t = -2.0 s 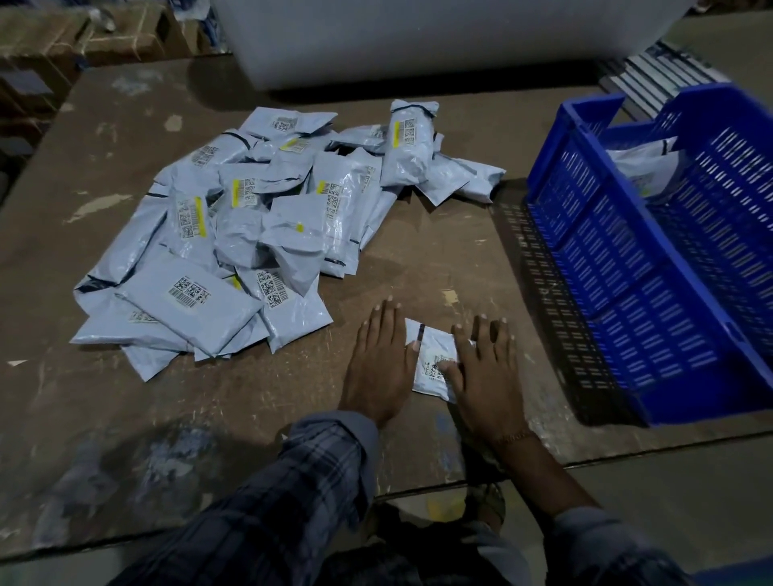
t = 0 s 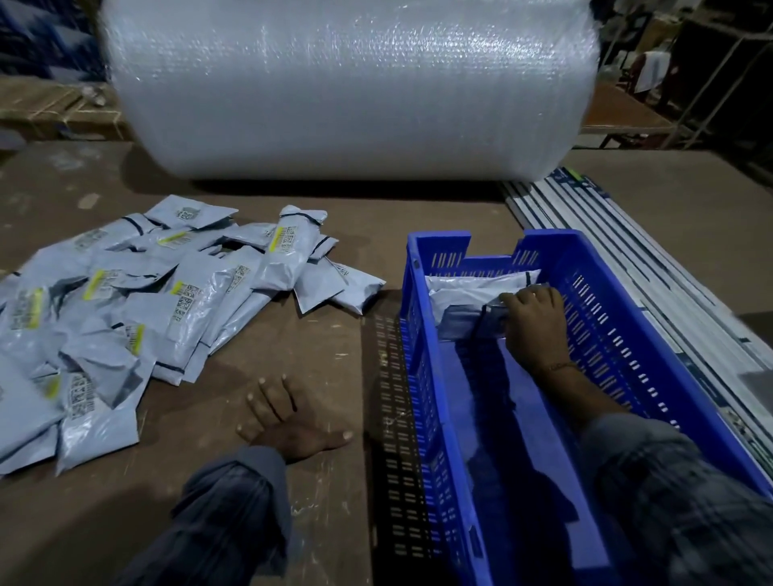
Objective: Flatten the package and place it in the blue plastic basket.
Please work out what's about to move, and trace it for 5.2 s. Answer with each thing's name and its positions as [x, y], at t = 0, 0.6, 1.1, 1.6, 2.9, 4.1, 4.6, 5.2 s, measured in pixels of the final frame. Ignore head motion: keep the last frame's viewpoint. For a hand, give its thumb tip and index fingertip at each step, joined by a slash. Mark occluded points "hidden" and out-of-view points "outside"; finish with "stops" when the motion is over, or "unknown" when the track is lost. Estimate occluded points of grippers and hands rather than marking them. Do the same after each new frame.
white mailer with black stripe: [483, 321] [483, 318] [490, 317] [497, 315] stops
puffy white mailer with yellow mark: [289, 248] [289, 248] [289, 248] [289, 248] [268, 423] [267, 458] stops
right hand: [523, 326]/[513, 309] [526, 309]/[519, 285] [397, 320]/[406, 295] [265, 343]/[277, 322] [241, 512]/[238, 504] [276, 459]/[299, 424] [275, 452]/[296, 419] [276, 460]/[297, 428]

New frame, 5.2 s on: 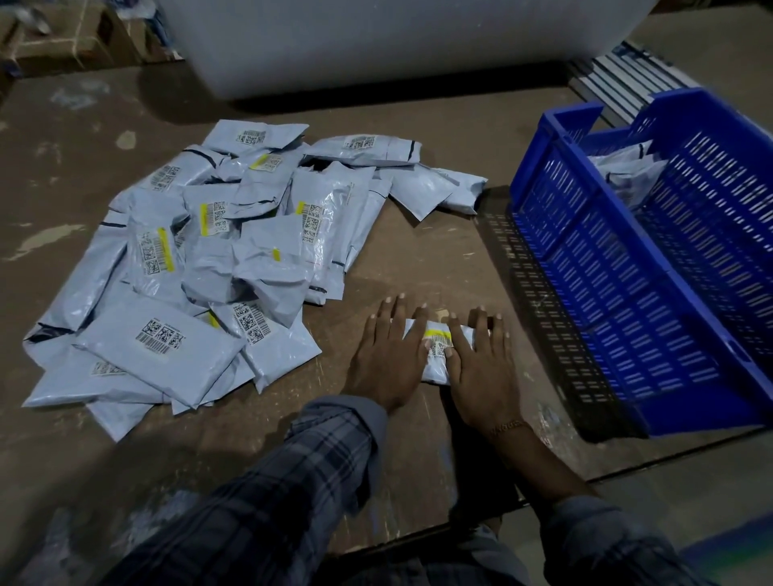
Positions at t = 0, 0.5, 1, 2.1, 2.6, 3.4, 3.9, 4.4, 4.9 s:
puffy white mailer with yellow mark: [436, 352] [435, 353] [438, 356] [436, 360] [436, 361] [434, 366] [442, 372] [441, 372] [457, 328]
left hand: [424, 341]/[417, 307] [419, 353]/[417, 312] [418, 359]/[423, 321] [426, 367]/[432, 332] [427, 365]/[420, 329] [419, 358]/[404, 322] [430, 372]/[419, 338] [428, 374]/[415, 336] [413, 346]/[385, 318]
right hand: [455, 349]/[459, 322] [456, 357]/[460, 326] [458, 365]/[459, 333] [459, 349]/[464, 318] [456, 354]/[461, 329] [455, 373]/[460, 338] [456, 403]/[455, 343] [463, 389]/[458, 347] [506, 366]/[507, 338]

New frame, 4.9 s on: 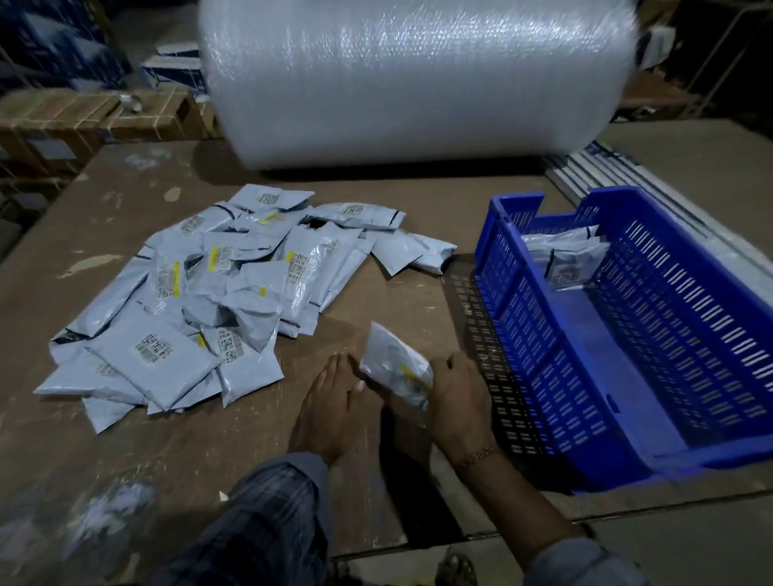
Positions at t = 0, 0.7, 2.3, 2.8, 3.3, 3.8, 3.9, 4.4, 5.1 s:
puffy white mailer with yellow mark: [400, 369] [583, 187] [544, 267] [575, 272] stops
flat white mailer with QR code: [396, 250] [396, 250] [396, 250] [396, 250] [396, 250] [394, 251] [395, 252] [404, 319] [395, 390]
left hand: [359, 380]/[342, 354] [423, 346]/[402, 322] [451, 352]/[407, 315] [376, 369]/[343, 333] [375, 378]/[347, 337] [375, 378]/[347, 347] [374, 379]/[346, 333] [329, 330]/[323, 317] [390, 388]/[390, 359]
right hand: [434, 405]/[435, 379] [651, 224]/[658, 210] [562, 252]/[573, 228] [425, 279]/[422, 253] [409, 289]/[403, 271] [401, 292]/[402, 284] [403, 296]/[402, 282] [460, 321]/[466, 314] [413, 388]/[423, 354]

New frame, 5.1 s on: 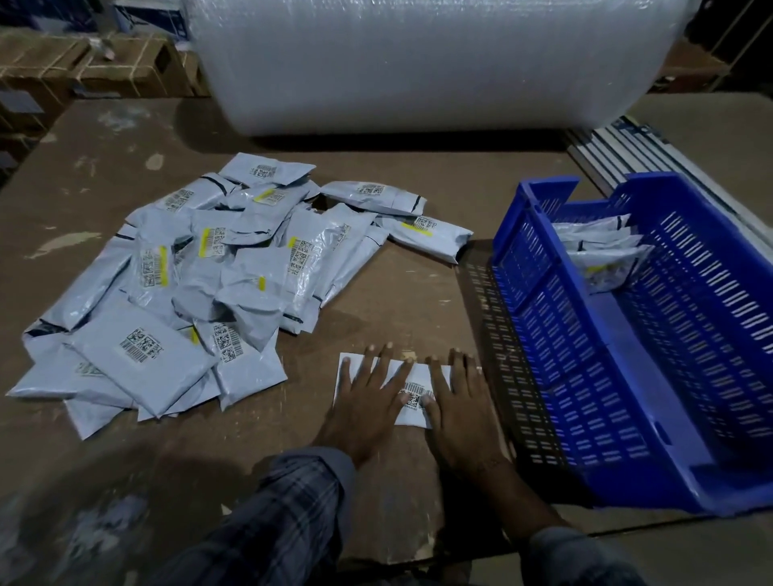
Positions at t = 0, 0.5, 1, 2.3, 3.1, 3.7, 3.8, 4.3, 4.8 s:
flat white mailer with QR code: [408, 391] [408, 391] [410, 390] [412, 408] [409, 412] [407, 414] [407, 415] [456, 307] [609, 216]
left hand: [403, 391]/[402, 358] [403, 390]/[405, 357] [404, 393]/[402, 357] [400, 396]/[394, 357] [398, 395]/[389, 355] [386, 383]/[363, 346] [381, 373]/[364, 346] [386, 329]/[356, 330] [449, 351]/[366, 317]
right hand: [429, 392]/[440, 354] [429, 391]/[434, 355] [432, 399]/[434, 362] [434, 382]/[451, 345] [434, 392]/[447, 352] [419, 418]/[434, 374] [422, 427]/[434, 391] [497, 342]/[502, 316] [672, 245]/[680, 236]

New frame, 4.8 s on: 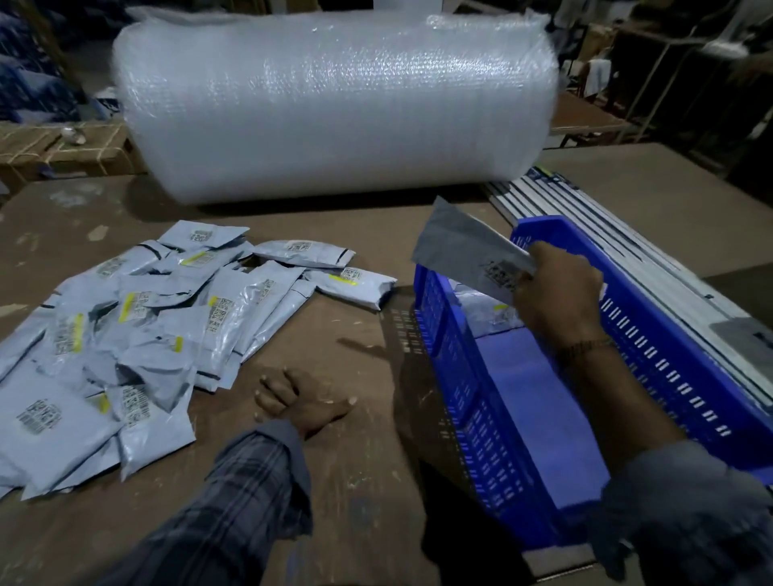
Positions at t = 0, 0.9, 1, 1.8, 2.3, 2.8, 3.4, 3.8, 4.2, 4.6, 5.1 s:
flat white mailer with QR code: [486, 259] [498, 327] [500, 326] [495, 319] [520, 315] stops
white mailer with yellow mark: [353, 285] [353, 285] [353, 285] [353, 285] [353, 285] [343, 283] [358, 323] [347, 374] [314, 424] [316, 437] [317, 443]
left hand: [360, 397]/[282, 369] [353, 415]/[301, 401] [364, 413]/[284, 376] [368, 415]/[291, 364] [354, 415]/[301, 350] [348, 424]/[303, 356] [332, 398]/[291, 355] [257, 410]/[260, 397] [247, 425]/[246, 404] [280, 440]/[268, 408] [296, 444]/[292, 411]
right hand: [526, 281]/[529, 273] [533, 323]/[533, 314] [538, 318]/[540, 311] [507, 276]/[510, 265] [383, 303]/[381, 296] [357, 306]/[363, 272] [353, 366]/[377, 352] [346, 435]/[348, 382] [295, 454]/[289, 435] [321, 455]/[331, 412] [328, 435]/[336, 403]

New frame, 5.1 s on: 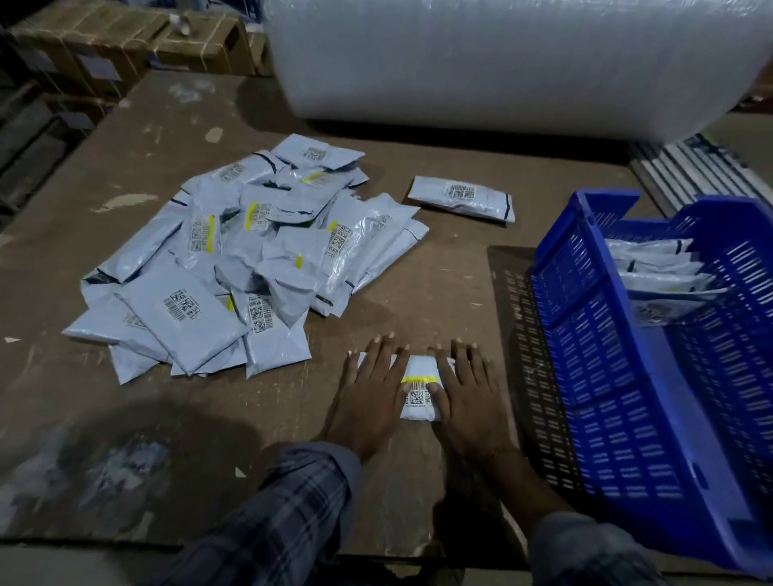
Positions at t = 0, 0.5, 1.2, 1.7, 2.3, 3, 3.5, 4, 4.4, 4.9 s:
white mailer with yellow mark: [419, 387] [419, 385] [419, 387] [415, 388] [414, 390] [405, 393] [479, 305] [737, 246] [677, 311] [648, 313]
left hand: [404, 384]/[399, 352] [403, 388]/[409, 350] [400, 382]/[398, 349] [393, 376]/[388, 345] [393, 383]/[391, 350] [395, 400]/[379, 363] [412, 331]/[395, 316] [467, 347]/[418, 306] stops
right hand: [436, 384]/[443, 354] [438, 386]/[439, 349] [442, 378]/[444, 347] [437, 382]/[435, 355] [432, 389]/[431, 360] [424, 413]/[438, 350] [516, 334]/[511, 305] outside [719, 325]/[716, 309] [680, 326]/[695, 307]

